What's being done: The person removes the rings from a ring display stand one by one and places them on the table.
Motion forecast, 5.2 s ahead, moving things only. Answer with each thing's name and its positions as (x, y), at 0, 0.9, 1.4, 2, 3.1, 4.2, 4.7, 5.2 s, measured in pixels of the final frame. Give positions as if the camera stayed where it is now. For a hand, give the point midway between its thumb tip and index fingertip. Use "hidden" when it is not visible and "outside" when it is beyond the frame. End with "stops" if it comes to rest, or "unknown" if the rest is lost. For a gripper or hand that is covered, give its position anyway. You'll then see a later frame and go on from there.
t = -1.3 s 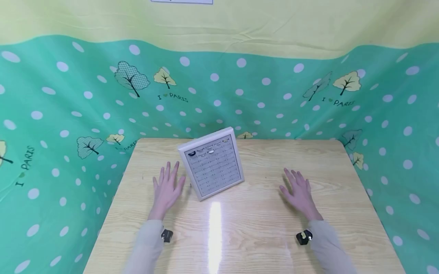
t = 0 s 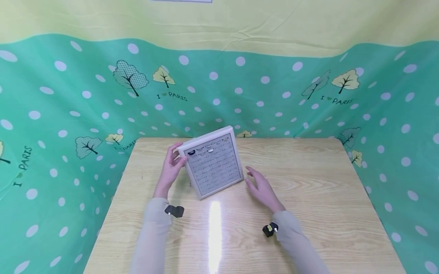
black ring: (191, 152) (191, 152) (192, 154) (192, 154) (201, 154) (230, 158) (243, 165) (253, 171)
right hand: (245, 174) (202, 157) (189, 155) (189, 156) (198, 159) (228, 162) (240, 169) (251, 175)

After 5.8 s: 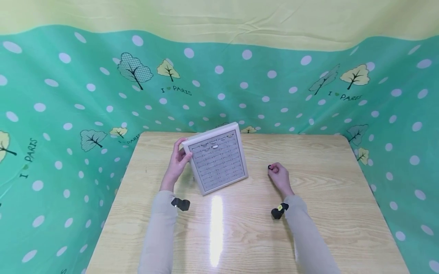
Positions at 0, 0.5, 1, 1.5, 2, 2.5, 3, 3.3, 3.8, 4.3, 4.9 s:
right hand: (268, 170) (269, 170) (269, 170) (269, 170) (261, 166) (251, 162) (242, 159) (236, 157) (227, 153) (215, 149) (206, 147)

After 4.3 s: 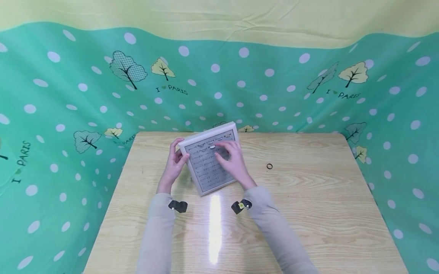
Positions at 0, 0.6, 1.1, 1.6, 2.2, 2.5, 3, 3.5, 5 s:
thin gold ring: (203, 148) (203, 148) (203, 148) (203, 147) (204, 148) (204, 148) (207, 146) (212, 149) (255, 163)
right hand: (212, 149) (202, 148) (199, 147) (199, 147) (201, 151) (201, 150) (203, 150) (210, 152) (254, 164)

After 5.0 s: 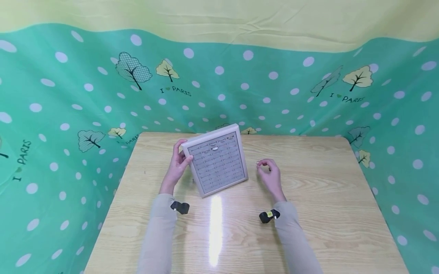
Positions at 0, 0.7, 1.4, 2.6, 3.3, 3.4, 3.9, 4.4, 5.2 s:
thin gold ring: (258, 165) (277, 169) (279, 170) hidden (279, 170) stops
right hand: (256, 166) (276, 172) (278, 173) (251, 160) (224, 148) (221, 147) (214, 146) stops

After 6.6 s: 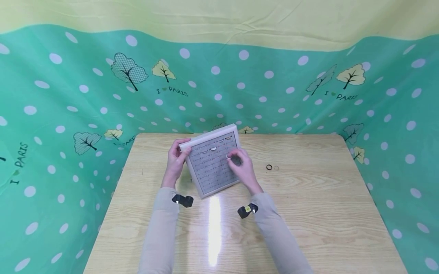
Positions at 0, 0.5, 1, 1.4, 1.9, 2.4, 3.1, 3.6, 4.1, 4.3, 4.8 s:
thin silver ring: (228, 156) (248, 164) (266, 168) (277, 169) (283, 168) stops
right hand: (226, 159) (246, 165) (265, 170) (276, 171) (283, 170) (283, 171) (283, 171) (274, 166) (261, 161) (256, 161) (246, 155)

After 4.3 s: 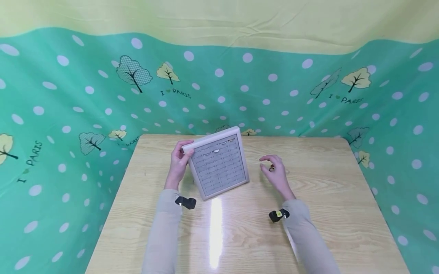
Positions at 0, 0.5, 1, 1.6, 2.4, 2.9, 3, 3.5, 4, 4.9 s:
shiny silver ring: (223, 142) (223, 142) (223, 142) (223, 142) (224, 144) (224, 145) (224, 145) (227, 147) (231, 150) (261, 162)
right hand: (259, 163) (249, 157) (239, 150) (227, 145) (221, 144) (222, 146) (222, 147) (224, 149) (229, 153) (260, 163)

